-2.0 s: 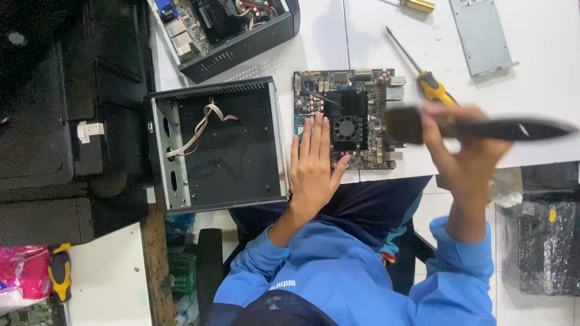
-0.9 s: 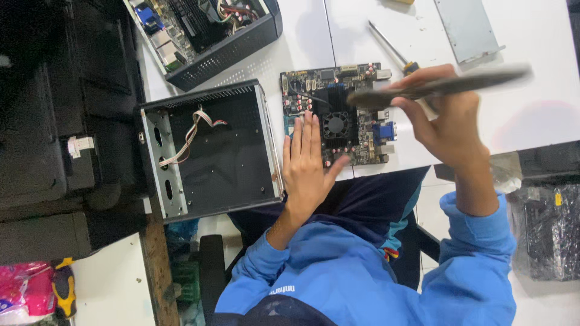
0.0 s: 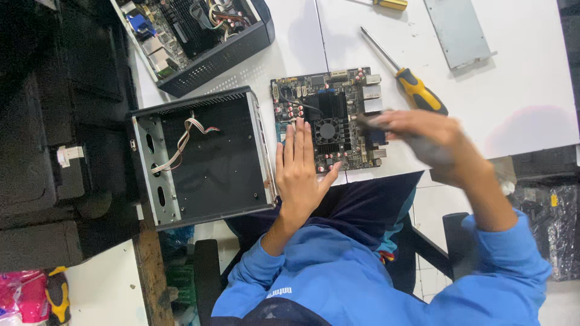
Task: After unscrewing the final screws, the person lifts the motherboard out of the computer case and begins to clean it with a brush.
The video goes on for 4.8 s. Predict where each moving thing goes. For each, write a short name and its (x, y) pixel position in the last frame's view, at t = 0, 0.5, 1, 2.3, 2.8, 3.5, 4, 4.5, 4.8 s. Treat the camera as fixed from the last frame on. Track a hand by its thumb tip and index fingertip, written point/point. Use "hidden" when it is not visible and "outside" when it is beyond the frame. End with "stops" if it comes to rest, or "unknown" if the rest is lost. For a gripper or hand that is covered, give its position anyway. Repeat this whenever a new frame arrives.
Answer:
black motherboard: (325, 121) (327, 123) (327, 122) (345, 136) (343, 130) (329, 134) (321, 137) stops
black-handled paintbrush: (406, 138) (392, 84) (452, 64) (516, 108) (435, 104) (433, 114) (413, 92) (427, 98) (416, 126)
left hand: (341, 162)/(308, 125) (342, 161)/(308, 125) (340, 161)/(308, 125) (341, 158)/(344, 112) (385, 185)/(357, 125) (356, 184)/(344, 131) (348, 188)/(334, 134) stops
right hand: (389, 137)/(385, 130) (383, 98)/(379, 87) (416, 80)/(419, 67) (482, 102)/(487, 98) (411, 99)/(422, 97) (407, 106)/(422, 103) (391, 93)/(400, 93) (393, 93)/(408, 91) (386, 119)/(394, 122)

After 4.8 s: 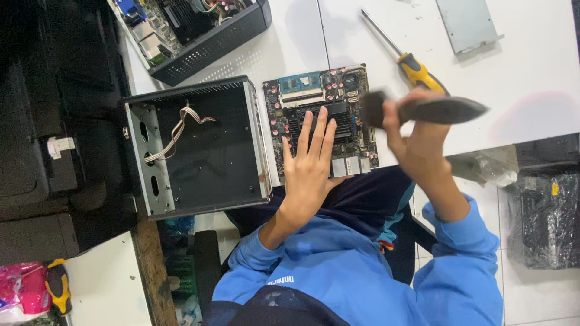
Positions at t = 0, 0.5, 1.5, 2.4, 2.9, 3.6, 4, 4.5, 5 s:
black-handled paintbrush: (420, 110) (410, 135) (427, 141) (452, 140) (479, 124) (403, 167) (466, 136) (390, 103) (383, 105)
left hand: (351, 173)/(335, 120) (355, 173)/(337, 117) (346, 171)/(333, 113) (346, 161)/(341, 154) (320, 151)/(322, 144) (331, 168)/(316, 158) stops
right hand: (389, 103)/(397, 106) (391, 131)/(402, 132) (403, 134)/(416, 134) (445, 139)/(445, 127) (491, 131)/(494, 118) (374, 155)/(393, 148) (452, 123)/(462, 103) (379, 93)/(392, 64) (381, 91)/(389, 76)

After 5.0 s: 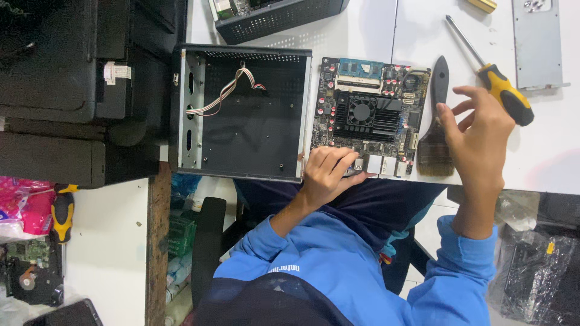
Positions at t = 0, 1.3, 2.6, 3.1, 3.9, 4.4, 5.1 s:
black-handled paintbrush: (437, 120) (363, 126) (340, 136) (344, 124) (361, 111) (347, 89) (353, 98)
left hand: (368, 171)/(356, 156) (351, 181)/(335, 165) (353, 176)/(345, 163) (351, 177)/(346, 163) (346, 175)/(356, 161) (346, 175)/(354, 159) (355, 174)/(353, 159)
right hand: (440, 106)/(453, 93) (347, 136)/(347, 128) (336, 144)/(331, 137) (322, 133)/(326, 131) (347, 125)/(346, 116) (337, 94)/(334, 104) (343, 95)/(346, 90)

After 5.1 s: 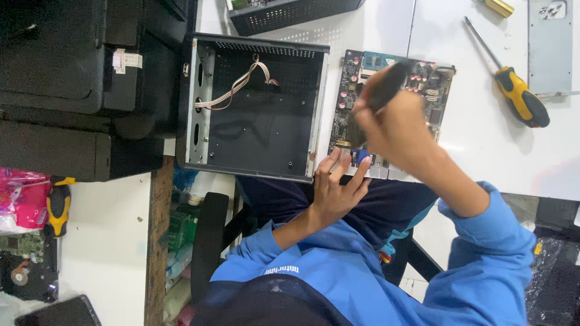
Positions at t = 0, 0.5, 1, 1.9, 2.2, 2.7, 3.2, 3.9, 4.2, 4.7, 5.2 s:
black motherboard: (391, 113) (392, 115) (389, 117) (397, 120) (399, 125) (420, 130) (432, 132) (422, 130) (419, 128) (411, 123) (428, 130)
black-handled paintbrush: (375, 101) (416, 51) (391, 12) (496, 16) outside outside outside outside outside outside outside
left hand: (368, 177)/(368, 162) (370, 176)/(368, 162) (372, 177)/(368, 162) (385, 172)/(382, 155) (392, 177)/(401, 152) (426, 185)/(425, 159) (375, 119)/(390, 127) (398, 119)/(389, 110) (392, 116)/(367, 83) (376, 109)/(356, 81) (396, 144)/(380, 101)
right hand: (365, 98)/(368, 92) (376, 51)/(379, 55) (378, 16)/(375, 11) (480, 19)/(481, 19) outside/(579, 97) outside outside outside outside outside outside

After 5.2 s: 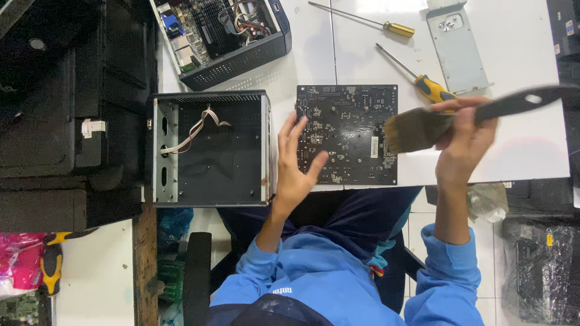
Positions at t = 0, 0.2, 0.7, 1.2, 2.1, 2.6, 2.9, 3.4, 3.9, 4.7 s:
black-handled paintbrush: (473, 114) (443, 109) (452, 118) (438, 114) (278, 103) (253, 171) (319, 152) (399, 124) (418, 108) (396, 113)
left hand: (323, 151)/(303, 119) (338, 176)/(316, 130) (346, 182)/(323, 134) (345, 181)/(322, 135) (330, 174)/(277, 128) (327, 169)/(270, 138) (332, 171)/(268, 135) (333, 173)/(276, 132) (335, 175)/(284, 129) (331, 170)/(302, 132)
right hand: (475, 109)/(468, 106) (446, 108)/(441, 103) (440, 120)/(447, 119) (434, 118)/(436, 115) (309, 105)/(314, 97) (296, 172)/(290, 169) (347, 167)/(351, 158) (436, 123)/(449, 119) (439, 111)/(447, 90) (432, 96)/(455, 87)

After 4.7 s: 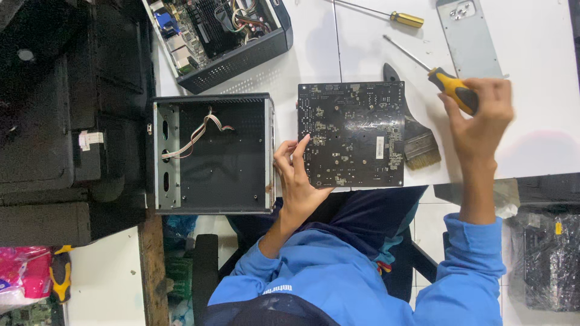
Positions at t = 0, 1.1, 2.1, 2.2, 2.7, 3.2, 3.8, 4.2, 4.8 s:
thick yellow and black screwdriver: (436, 75) (372, 45) (342, 43) (370, 49) (407, 37) (397, 85) stops
long thin yellow-handled screwdriver: (374, 11) (374, 11) (374, 11) (374, 11) (374, 11) (374, 9) (455, 37) (394, 73) (385, 84)
right hand: (443, 93)/(467, 83) (448, 53)/(416, 17) (455, 73)/(410, 42) (466, 92)/(441, 35) (412, 25)/(426, 40) (412, 10)/(417, 7) (533, 14)/(511, 8) (418, 62)/(424, 57) (407, 82)/(418, 66)

